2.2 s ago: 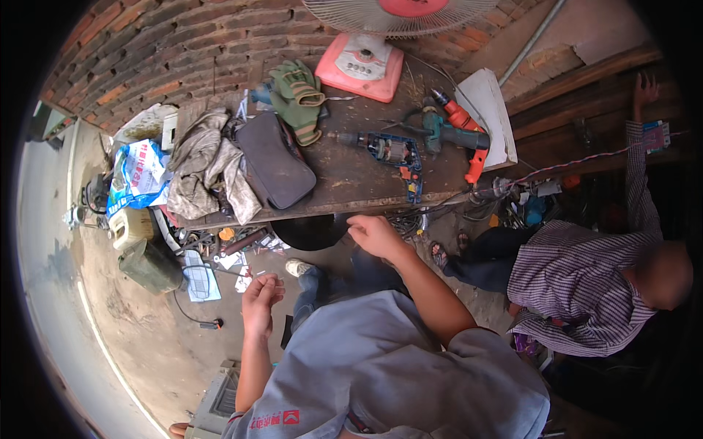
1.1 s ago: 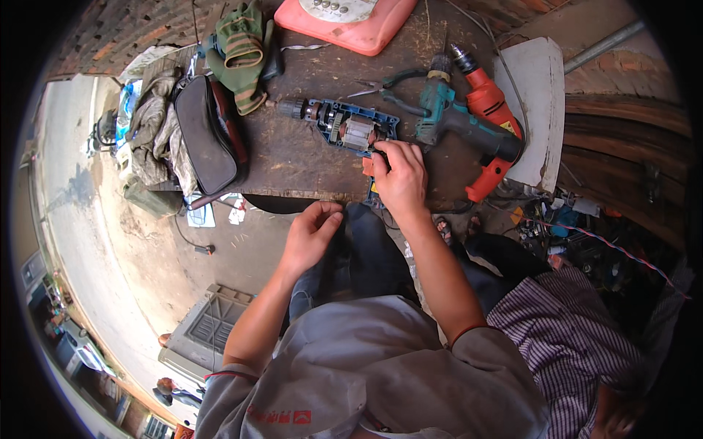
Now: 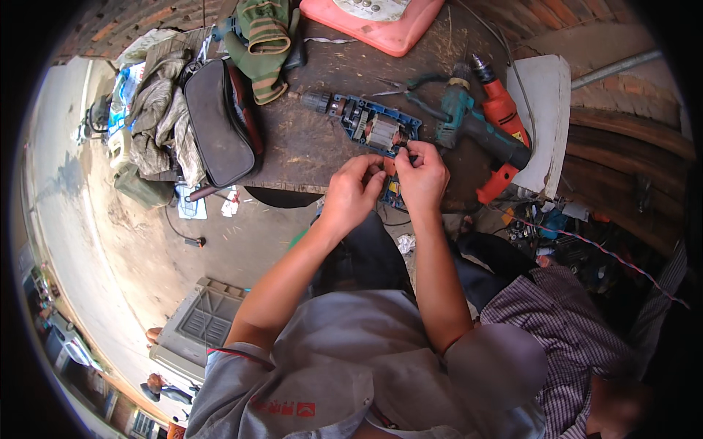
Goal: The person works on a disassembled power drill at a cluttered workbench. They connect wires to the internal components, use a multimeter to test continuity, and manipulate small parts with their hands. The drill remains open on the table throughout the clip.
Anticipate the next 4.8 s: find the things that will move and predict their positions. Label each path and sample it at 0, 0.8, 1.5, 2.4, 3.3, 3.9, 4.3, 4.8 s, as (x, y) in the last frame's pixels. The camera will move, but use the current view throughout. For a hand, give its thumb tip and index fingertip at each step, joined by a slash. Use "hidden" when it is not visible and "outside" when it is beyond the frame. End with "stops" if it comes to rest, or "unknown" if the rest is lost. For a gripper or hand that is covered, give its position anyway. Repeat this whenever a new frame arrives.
left hand: (381, 176)/(380, 161) (395, 163)/(397, 153) (395, 162)/(398, 154) (369, 157)/(370, 146) (376, 158)/(385, 115) (400, 157)/(395, 147) (394, 156)/(394, 154) (387, 159)/(386, 154)
right hand: (403, 151)/(410, 148) (410, 160)/(410, 152) (407, 156)/(407, 151) (398, 161)/(405, 149) (399, 162)/(404, 150) (403, 166)/(408, 151) (410, 164)/(407, 155) (403, 159)/(403, 155)

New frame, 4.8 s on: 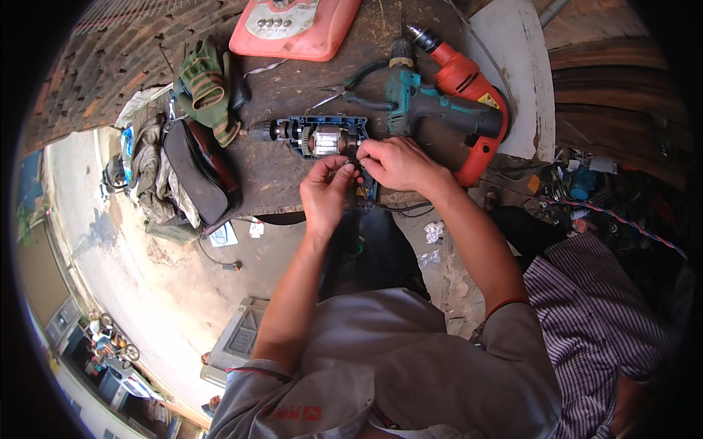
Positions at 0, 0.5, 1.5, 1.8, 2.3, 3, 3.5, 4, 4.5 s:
small metal carbon brush holder: (350, 162) (349, 165) (355, 163) (356, 161) (351, 161) (347, 161) (329, 158) (325, 168) (318, 187)
left hand: (349, 165)/(349, 159) (347, 171)/(345, 164) (351, 172)/(346, 168) (352, 169)/(348, 166) (349, 168)/(347, 162) (346, 166)/(347, 158) (314, 159)/(321, 159) (317, 176)/(317, 158) (321, 202)/(314, 177)
right hand: (367, 160)/(367, 156) (365, 160)/(366, 157) (365, 160)/(368, 155) (365, 162)/(366, 156) (366, 163)/(366, 159) (362, 161)/(364, 158) (365, 161)/(362, 152) (338, 183)/(341, 178) (334, 197)/(334, 195)

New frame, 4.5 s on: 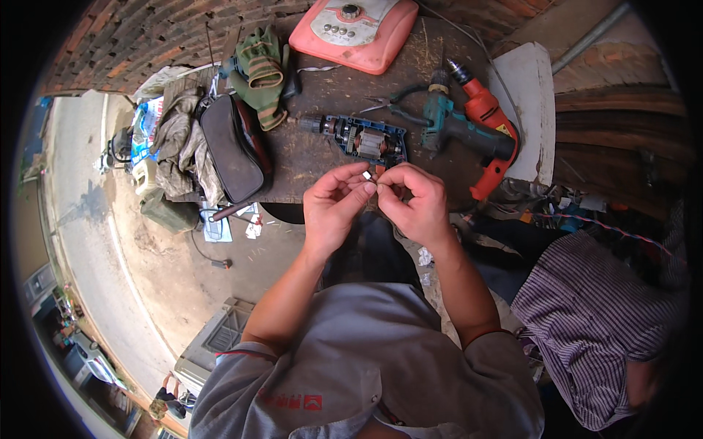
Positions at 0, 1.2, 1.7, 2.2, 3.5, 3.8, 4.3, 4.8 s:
small metal carbon brush holder: (367, 176) (392, 190) hidden hidden (392, 166) (391, 165) stops
left hand: (368, 189)/(365, 166) (396, 212)/(393, 181) (389, 171)/(385, 156) (388, 173)/(390, 164) (383, 174)/(378, 157) (383, 174)/(376, 155) (385, 172)/(381, 155) (385, 169)/(379, 154)
right hand: (382, 186)/(383, 183) (405, 205)/(402, 198) (416, 164)/(415, 162) (400, 169)/(397, 162) (404, 164)/(402, 157) (402, 164)/(402, 159) (398, 165)/(398, 160) (398, 167)/(396, 158)

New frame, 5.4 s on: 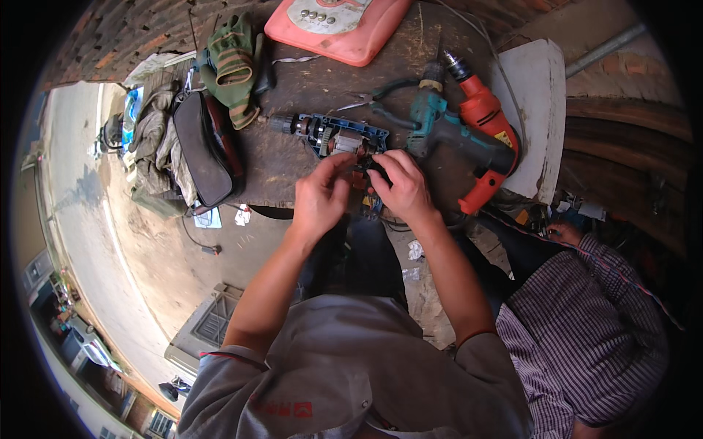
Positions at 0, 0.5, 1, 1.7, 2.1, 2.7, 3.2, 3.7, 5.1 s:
opened blue power drill: (346, 142) (349, 141) (355, 139) (358, 137) (361, 136) (356, 139) (350, 140) (348, 145) (347, 146)
left hand: (341, 175)/(346, 158) (352, 171)/(345, 129) (360, 171)/(349, 123) (363, 168)/(353, 122) unknown
right hand: (374, 172)/(377, 158) (373, 171)/(373, 158) (376, 170)/(377, 155) (383, 167)/(382, 154) (381, 166)/(384, 155) (375, 179)/(381, 161) (392, 158)/(396, 147) (421, 173)/(423, 166) (379, 160)/(381, 162)

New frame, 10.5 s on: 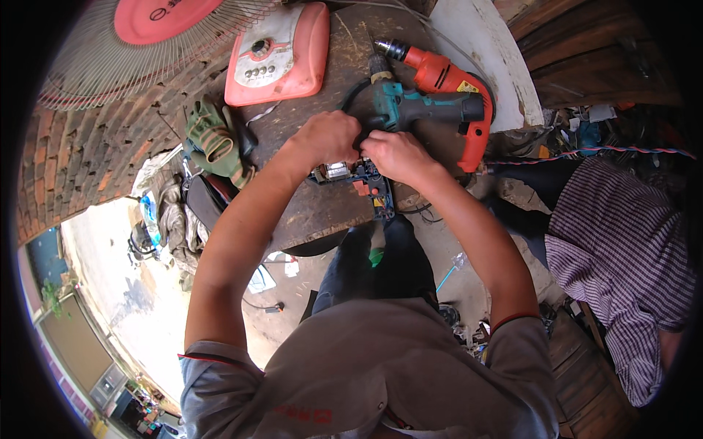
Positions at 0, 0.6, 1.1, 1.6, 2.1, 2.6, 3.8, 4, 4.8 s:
left hand: (350, 156)/(346, 143) (349, 154)/(344, 142) (353, 146)/(347, 137) (351, 144)/(349, 136) (309, 174)/(306, 157) (323, 182)/(316, 154) (367, 183)/(372, 186) (368, 184)/(375, 188) (358, 184)/(372, 196)
right hand: (368, 153)/(371, 153) (369, 150)/(372, 151) (365, 145)/(365, 143) (369, 144)/(363, 142) (370, 142)/(366, 140) (364, 143)/(368, 140) (375, 194)/(395, 178) (377, 196)/(396, 180) (402, 196)/(405, 186)

